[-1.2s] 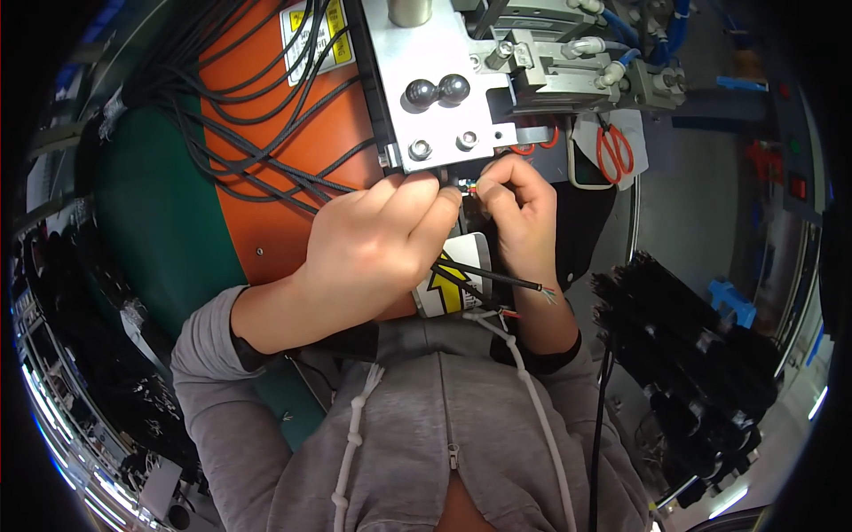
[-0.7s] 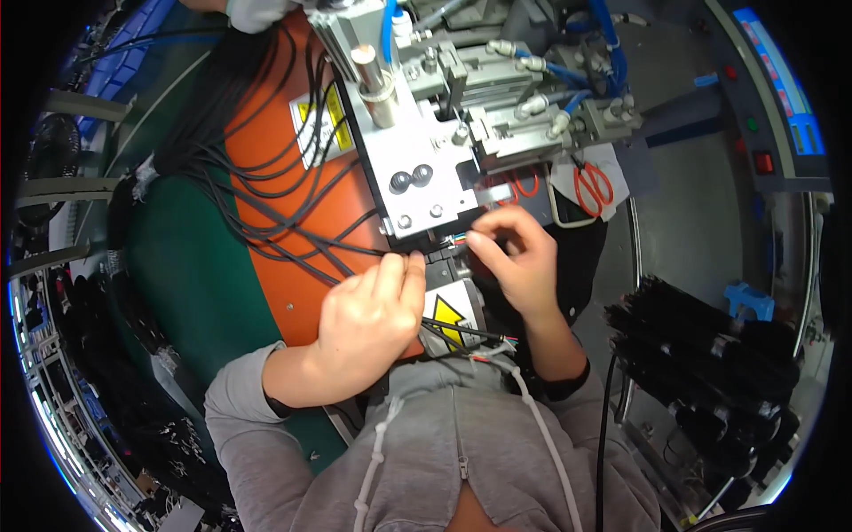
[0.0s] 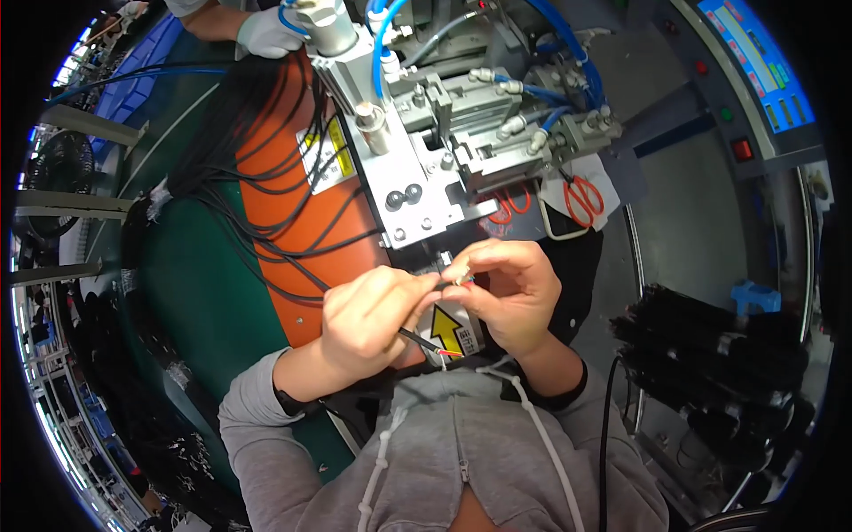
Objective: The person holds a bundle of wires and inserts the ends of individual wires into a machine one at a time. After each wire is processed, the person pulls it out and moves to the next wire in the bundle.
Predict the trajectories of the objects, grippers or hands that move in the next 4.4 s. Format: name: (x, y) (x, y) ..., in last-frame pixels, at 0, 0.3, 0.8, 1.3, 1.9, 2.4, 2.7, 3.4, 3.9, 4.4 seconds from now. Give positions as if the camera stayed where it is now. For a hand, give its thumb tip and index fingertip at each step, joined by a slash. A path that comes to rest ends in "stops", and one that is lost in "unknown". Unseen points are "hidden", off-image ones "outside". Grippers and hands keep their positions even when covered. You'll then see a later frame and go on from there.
black cable with stripped end: (319, 283) (322, 283) (327, 283) (329, 293) (338, 262) stops
black cable with stripped end: (309, 301) (314, 301) (320, 301) (328, 312) (323, 282) (345, 277) (341, 272) (331, 282) (339, 284) (338, 285)
right hand: (435, 293)/(447, 275) (443, 279)/(459, 264) (470, 276)/(475, 270) (461, 260)/(467, 261) (453, 259)/(459, 252) (458, 317)/(469, 305) (452, 286)/(468, 265) (466, 276)/(480, 268) stops

